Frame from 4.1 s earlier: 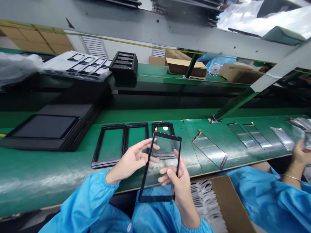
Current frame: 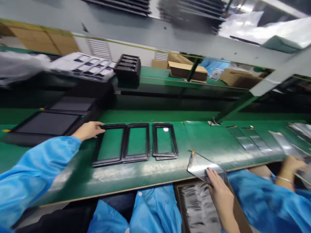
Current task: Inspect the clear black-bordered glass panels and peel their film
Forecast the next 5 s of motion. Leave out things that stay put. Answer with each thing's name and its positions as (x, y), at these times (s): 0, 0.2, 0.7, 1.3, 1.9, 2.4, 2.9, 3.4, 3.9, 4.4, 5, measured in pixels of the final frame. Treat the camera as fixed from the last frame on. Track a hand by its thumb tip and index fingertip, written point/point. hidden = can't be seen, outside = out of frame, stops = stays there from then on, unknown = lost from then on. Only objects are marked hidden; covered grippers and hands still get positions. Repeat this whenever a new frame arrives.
black-bordered glass panel: (207, 170) (214, 172) (164, 183) (161, 176) (160, 175) (156, 177) (155, 186) (156, 188) (157, 173) (158, 176) (160, 184)
black plastic frame: (110, 143) (109, 142) (151, 165) (155, 171) (158, 173) (156, 177) (155, 186) (156, 188) (157, 173) (158, 176) (160, 183)
right hand: (210, 182)/(207, 172) (218, 182)/(217, 175) (171, 177)/(177, 159) (167, 175)/(177, 157) (167, 174)/(176, 158) (179, 166)/(179, 154) (175, 155)/(172, 159) (166, 165)/(165, 160) (189, 161)/(182, 166) (191, 163)/(184, 167) (180, 170)/(177, 168)

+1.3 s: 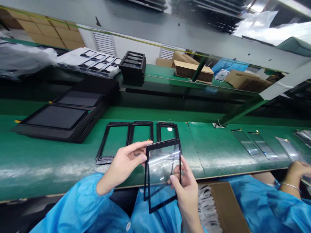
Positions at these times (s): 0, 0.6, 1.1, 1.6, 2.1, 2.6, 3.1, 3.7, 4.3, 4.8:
black-bordered glass panel: (164, 175) (163, 173) (161, 176) (160, 185) (160, 186) (162, 171) (162, 175) (164, 182) (159, 180) (160, 188)
black plastic frame: (159, 170) (162, 172) (161, 176) (160, 185) (160, 186) (162, 171) (162, 175) (164, 182) (159, 180) (160, 188)
left hand: (150, 154)/(152, 142) (150, 153)/(151, 140) (150, 156)/(151, 145) (148, 162)/(150, 152) (152, 169)/(158, 150) (149, 159)/(145, 146) (151, 162)/(143, 150) (158, 166)/(164, 161) (163, 163)/(171, 159) (158, 162)/(160, 159)
right hand: (171, 174)/(181, 157) (170, 173)/(179, 157) (183, 166)/(184, 154) (180, 155)/(177, 158) (171, 164)/(170, 159) (194, 162)/(186, 166) (196, 163)/(188, 167) (185, 170)/(182, 168) (182, 166)/(174, 156) (187, 162)/(176, 172)

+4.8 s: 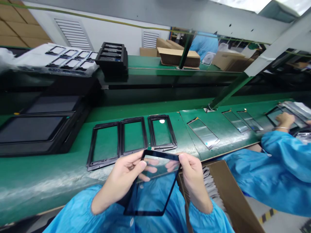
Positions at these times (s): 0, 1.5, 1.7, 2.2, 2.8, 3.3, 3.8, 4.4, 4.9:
black-bordered glass panel: (153, 183) (167, 150) (165, 153) (167, 152) (160, 163) (170, 151) (167, 159) (158, 165) (153, 165)
black plastic frame: (153, 183) (168, 150) (166, 153) (167, 152) (160, 163) (170, 150) (169, 159) (161, 164) (156, 164)
left hand: (148, 158)/(152, 154) (150, 156)/(151, 152) (153, 163)/(156, 155) (154, 176)/(156, 151) (151, 163)/(154, 140) (147, 160)/(152, 155) (142, 154)/(147, 152) (147, 154)/(154, 149) (143, 157)/(150, 151)
right hand: (178, 152)/(169, 164) (175, 154)/(180, 140) (169, 154)/(178, 139) (172, 154)/(182, 139) (167, 160)/(176, 143) (174, 154)/(179, 145) (170, 166)/(173, 159) (159, 172)/(162, 165) (152, 175)/(151, 167)

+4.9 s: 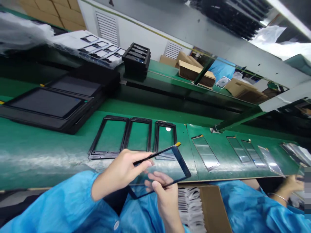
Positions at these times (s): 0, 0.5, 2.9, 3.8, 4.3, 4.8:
black-bordered glass panel: (159, 172) (143, 189) (95, 74) stops
black-bordered glass panel: (206, 153) (206, 153) (198, 166) (167, 181) (166, 183) (163, 183)
black plastic frame: (159, 172) (142, 187) hidden hidden hidden hidden
black plastic frame: (109, 137) (109, 137) hidden (158, 175) (159, 174) (157, 177)
left hand: (151, 161)/(158, 157) (142, 159)/(147, 162) unknown
right hand: (153, 181)/(151, 173) (168, 162)/(168, 150) (190, 182)/(195, 171) (175, 183)/(183, 169) (175, 183)/(181, 168) (171, 183)/(180, 168)

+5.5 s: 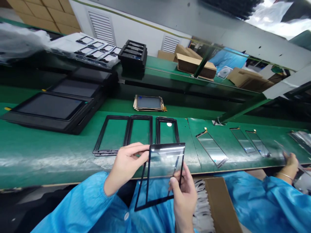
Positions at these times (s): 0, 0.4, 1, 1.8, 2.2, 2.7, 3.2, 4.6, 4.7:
black-bordered glass panel: (164, 175) (164, 175) (162, 173) (161, 182) (164, 184) (159, 171) (159, 170) (159, 182) (160, 180)
black plastic frame: (156, 175) (159, 170) (160, 173) (159, 182) (159, 184) (156, 171) (155, 171) (153, 183) (153, 181)
left hand: (149, 151)/(154, 148) (149, 150)/(153, 142) (150, 149)/(152, 141) (150, 157)/(152, 150) (147, 159)/(149, 153) (149, 156)/(149, 146) (142, 153)/(137, 145) (153, 158)/(156, 153) (153, 159)/(156, 151)
right hand: (173, 176)/(183, 162) (173, 176)/(182, 163) (171, 175)/(179, 161) (183, 158)/(181, 148) (180, 159)/(177, 156) (180, 158)/(172, 161) (188, 159)/(181, 164) (183, 159)/(173, 170) (182, 159)/(173, 169)

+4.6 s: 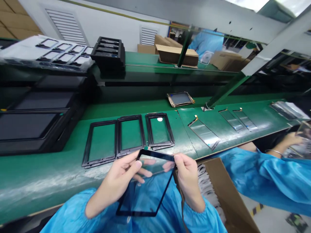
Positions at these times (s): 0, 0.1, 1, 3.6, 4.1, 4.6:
black-bordered glass panel: (147, 183) (148, 181) (158, 173) (7, 129) stops
black-bordered glass panel: (204, 133) (204, 133) (204, 133) hidden (172, 166) (161, 168)
black plastic frame: (147, 183) (147, 181) (160, 173) hidden hidden hidden
black plastic frame: (101, 142) (101, 142) (101, 142) (79, 168) (89, 163) (96, 152)
left hand: (144, 158)/(148, 151) (143, 159)/(147, 150) (146, 160)/(152, 148) (92, 177)/(101, 172) (90, 139)/(88, 135) (91, 134)/(87, 131)
right hand: (174, 152)/(166, 165) (173, 152)/(166, 164) (177, 156)/(176, 155) unknown

